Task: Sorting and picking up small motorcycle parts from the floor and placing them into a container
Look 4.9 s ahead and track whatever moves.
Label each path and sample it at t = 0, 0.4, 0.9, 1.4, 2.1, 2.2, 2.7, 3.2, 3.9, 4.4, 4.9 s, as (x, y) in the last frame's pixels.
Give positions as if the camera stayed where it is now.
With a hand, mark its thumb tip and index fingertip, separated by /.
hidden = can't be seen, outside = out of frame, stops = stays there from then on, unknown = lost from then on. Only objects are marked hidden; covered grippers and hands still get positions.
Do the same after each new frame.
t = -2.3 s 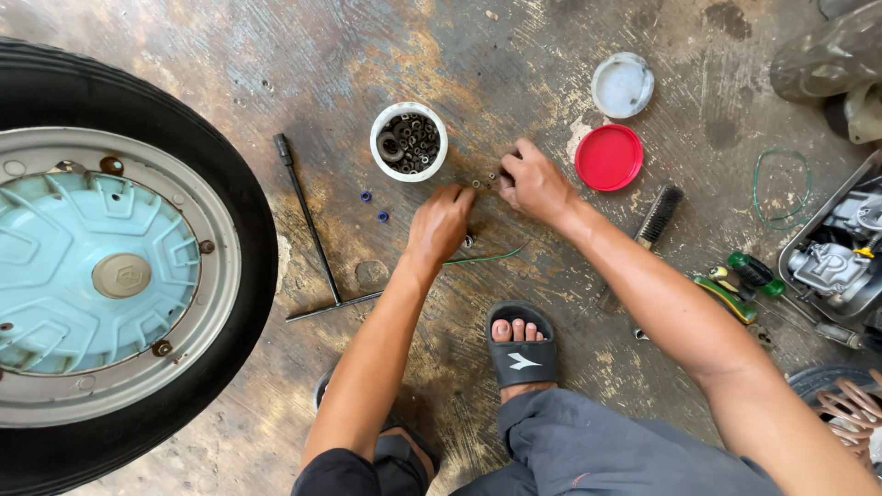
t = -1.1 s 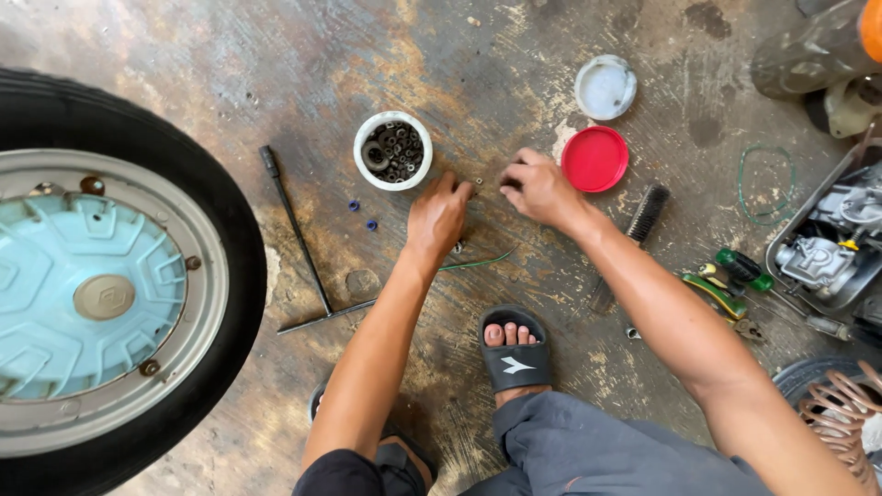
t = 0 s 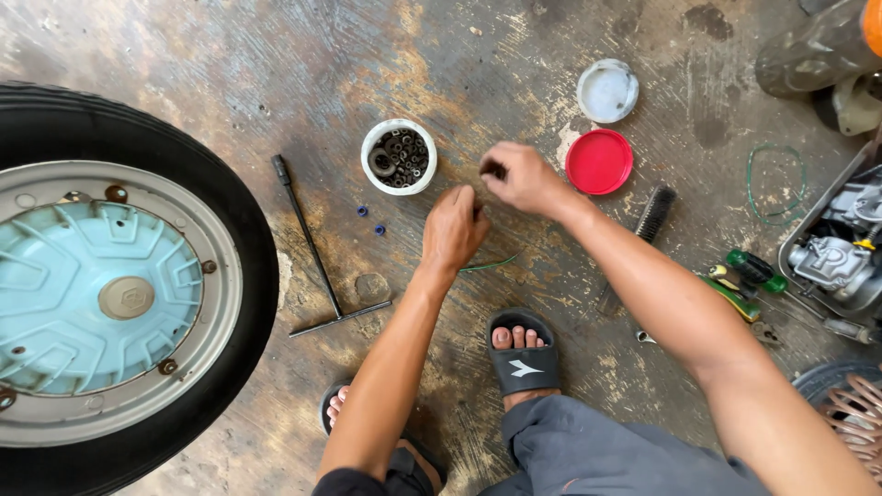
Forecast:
translucent white inner lid: (606, 91) (606, 91) (606, 91) (606, 91) (606, 91) (606, 91) (606, 91) (606, 91) (383, 164) (363, 154) (365, 149)
long metal bolt: hidden (444, 255) (460, 245) (478, 230) (490, 197) (489, 195) (471, 200) stops
small nuts and washers: (492, 169) (394, 156) hidden hidden hidden hidden hidden hidden hidden hidden hidden
left hand: (481, 214)/(471, 209) (388, 175)/(380, 156) (439, 240)/(452, 226) (453, 255)/(455, 245) (421, 184)/(423, 169) (410, 176)/(415, 162) (423, 223)/(466, 229) (353, 207)/(381, 201) (286, 153)/(311, 138) (299, 131)/(334, 120) (319, 129)/(342, 123)
right hand: (489, 177)/(485, 173) (404, 152)/(392, 148) (458, 258)/(464, 235) (494, 230)/(489, 214) (503, 190)/(496, 177) (503, 188)/(494, 176) (480, 213)/(464, 187) (522, 164)/(517, 144) (369, 196)/(353, 126) (354, 182)/(335, 130) (377, 186)/(338, 135)

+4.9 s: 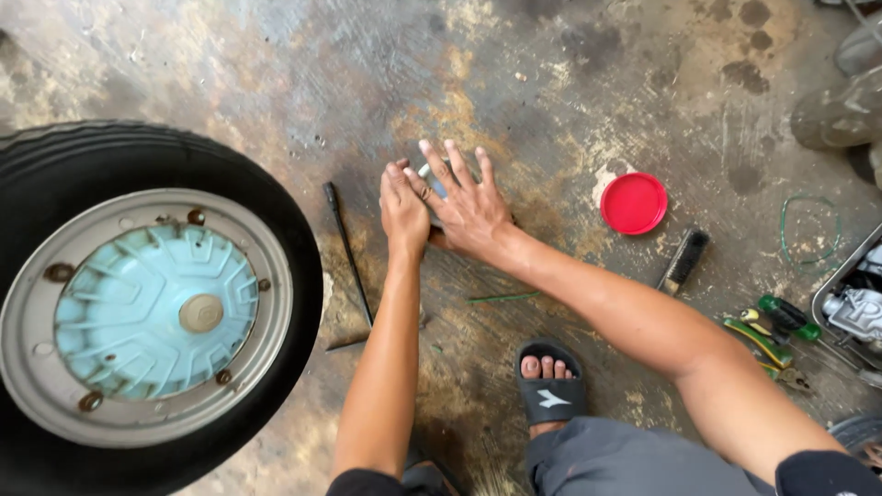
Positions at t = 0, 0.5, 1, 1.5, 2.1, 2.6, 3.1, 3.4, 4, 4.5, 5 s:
translucent white inner lid: (433, 186) (450, 188) (470, 189) (481, 215) hidden hidden hidden hidden hidden hidden hidden
red screw lid: (634, 203) (634, 203) (646, 188) (562, 180) (448, 224) (440, 208) (437, 208) (435, 205) (433, 204) (436, 194) (435, 193)
left hand: (394, 166)/(410, 162) (388, 168)/(399, 171) (446, 168)/(438, 141) (485, 196)/(467, 152) (416, 200)/(422, 177) (405, 202)/(401, 181) (398, 203)/(398, 180) (397, 202)/(400, 179) (395, 201)/(401, 182) (400, 197)/(406, 177) (400, 194)/(409, 174)
right hand: (437, 219)/(408, 172) (439, 242)/(410, 161) (622, 213)/(645, 155) (535, 211)/(557, 126) (484, 246)/(430, 184) (464, 235)/(427, 166) (450, 231)/(416, 164) (451, 238)/(417, 152) (446, 227)/(429, 151) (432, 223)/(439, 141) (443, 219)/(429, 138)

